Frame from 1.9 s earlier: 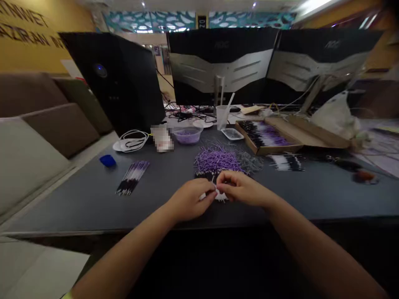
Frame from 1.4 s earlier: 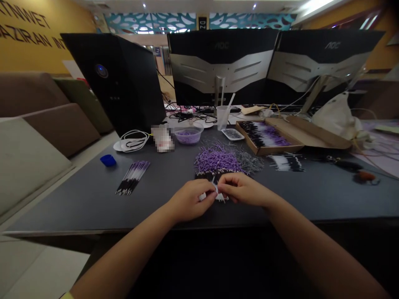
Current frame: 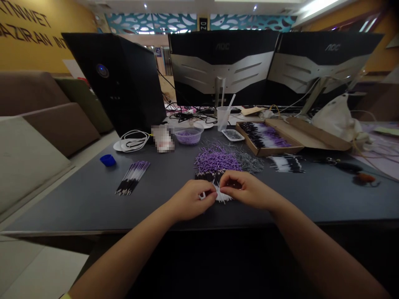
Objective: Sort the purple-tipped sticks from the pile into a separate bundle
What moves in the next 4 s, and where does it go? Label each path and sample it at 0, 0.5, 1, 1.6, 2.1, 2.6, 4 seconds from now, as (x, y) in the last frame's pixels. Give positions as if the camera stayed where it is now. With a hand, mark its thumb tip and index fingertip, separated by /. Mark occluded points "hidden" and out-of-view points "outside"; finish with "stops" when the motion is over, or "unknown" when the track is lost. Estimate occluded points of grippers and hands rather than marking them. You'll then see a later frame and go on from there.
thin pen refill stick with purple tip: (212, 190) (211, 192) (212, 192) (210, 190) (212, 190) (211, 191) (204, 182)
left hand: (216, 194)/(215, 200) (215, 195)/(211, 202) (214, 196)/(210, 204) (213, 191)/(210, 201) (214, 194)/(214, 201) (213, 194)/(209, 201) (209, 186)/(215, 174)
right hand: (221, 190)/(222, 191) (217, 191)/(220, 197) (216, 193)/(219, 194) (218, 190)/(217, 191) (214, 186)/(217, 190) (219, 190)/(217, 190) (250, 159)/(243, 155)

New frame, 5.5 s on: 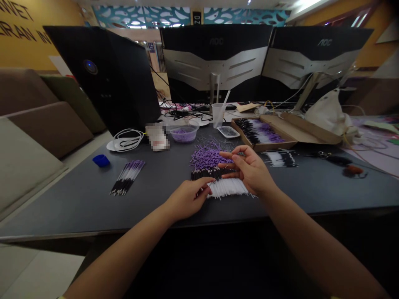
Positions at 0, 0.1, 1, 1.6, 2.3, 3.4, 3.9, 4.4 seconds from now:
right hand: (231, 155)/(235, 154) (230, 155)/(234, 154) (218, 169)/(215, 162) (228, 161)/(225, 161) (230, 161)/(230, 162) (222, 167)/(221, 167) (223, 166)/(223, 166) (226, 162)/(223, 162)

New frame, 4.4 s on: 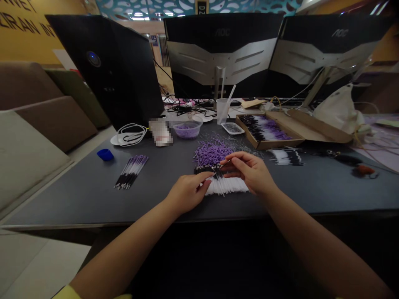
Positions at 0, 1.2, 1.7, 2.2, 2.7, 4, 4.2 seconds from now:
thin pen refill stick with purple tip: (204, 179) (205, 180) (206, 181) (212, 177) (217, 166) (122, 168) hidden
left hand: (210, 182)/(214, 174) (211, 183)/(215, 176) (210, 184)/(215, 178) (213, 185)/(212, 183) (205, 173)/(206, 170) (133, 155)/(128, 156) (141, 152)/(140, 152)
right hand: (231, 158)/(227, 159) (230, 158)/(225, 162) (225, 167)/(222, 170) (217, 177)/(215, 181) (237, 160)/(238, 162) (232, 171)/(234, 178) (237, 160)/(238, 165)

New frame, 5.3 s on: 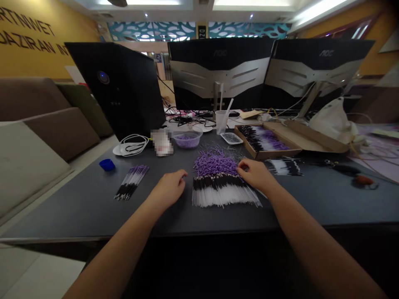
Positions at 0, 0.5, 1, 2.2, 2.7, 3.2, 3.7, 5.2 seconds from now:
thin pen refill stick with purple tip: (184, 180) (196, 183) (205, 192) (210, 193) (200, 184) (204, 184) (204, 195) (207, 188)
left hand: (182, 180)/(187, 178) (199, 184)/(200, 185) (209, 195)/(213, 195) (206, 198)/(208, 200) (200, 189)/(204, 187) (207, 195)/(210, 189) (206, 198)/(211, 191) (202, 193)/(210, 185)
right hand: (239, 168)/(238, 170) (230, 177)/(235, 176) (226, 185)/(230, 184) (215, 195)/(211, 195) (254, 165)/(251, 158) (254, 161)/(253, 163) (259, 161)/(260, 165) (236, 180)/(238, 177)

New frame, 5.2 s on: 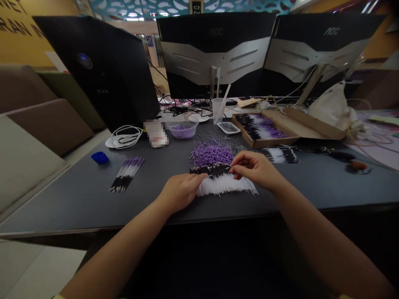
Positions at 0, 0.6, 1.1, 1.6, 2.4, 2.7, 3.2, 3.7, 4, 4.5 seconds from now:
thin pen refill stick with purple tip: (203, 178) (212, 188) (208, 186) (147, 164) (123, 171) hidden hidden hidden hidden hidden
thin pen refill stick with purple tip: hidden hidden hidden hidden hidden hidden hidden (189, 180) (186, 174) (202, 180)
left hand: (198, 183)/(206, 175) (208, 191)/(214, 185) (202, 179)/(200, 176) (151, 144)/(150, 138) (142, 154)/(142, 152) (183, 174)/(181, 174) (192, 184)/(188, 189) (189, 176)/(187, 181) (190, 169)/(191, 167) (203, 182)/(207, 181)
right hand: (232, 169)/(233, 166) (214, 189)/(219, 187) (220, 195)/(218, 200) (220, 185)/(222, 191) (229, 168)/(230, 173) (243, 158)/(242, 160) (236, 161)/(236, 161) (242, 159)/(235, 154) (239, 159)/(235, 159) (219, 175)/(218, 175)

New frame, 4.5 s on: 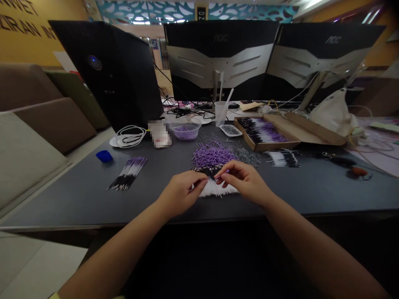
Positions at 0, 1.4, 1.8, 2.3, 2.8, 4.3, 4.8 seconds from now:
thin pen refill stick with purple tip: (204, 180) (212, 182) (226, 170) (218, 176) (218, 176) (195, 178) (194, 179)
left hand: (206, 183)/(210, 181) (207, 186)/(208, 187) (127, 164)/(120, 163) (124, 178)/(119, 180) (125, 177)/(123, 176) (201, 171)/(199, 171) (200, 172)/(197, 160)
right hand: (221, 175)/(220, 175) (220, 177)/(219, 177) (239, 161)/(238, 161) (235, 165)/(235, 165) (234, 165)/(233, 166) (231, 176)/(223, 171) (257, 153)/(256, 154)

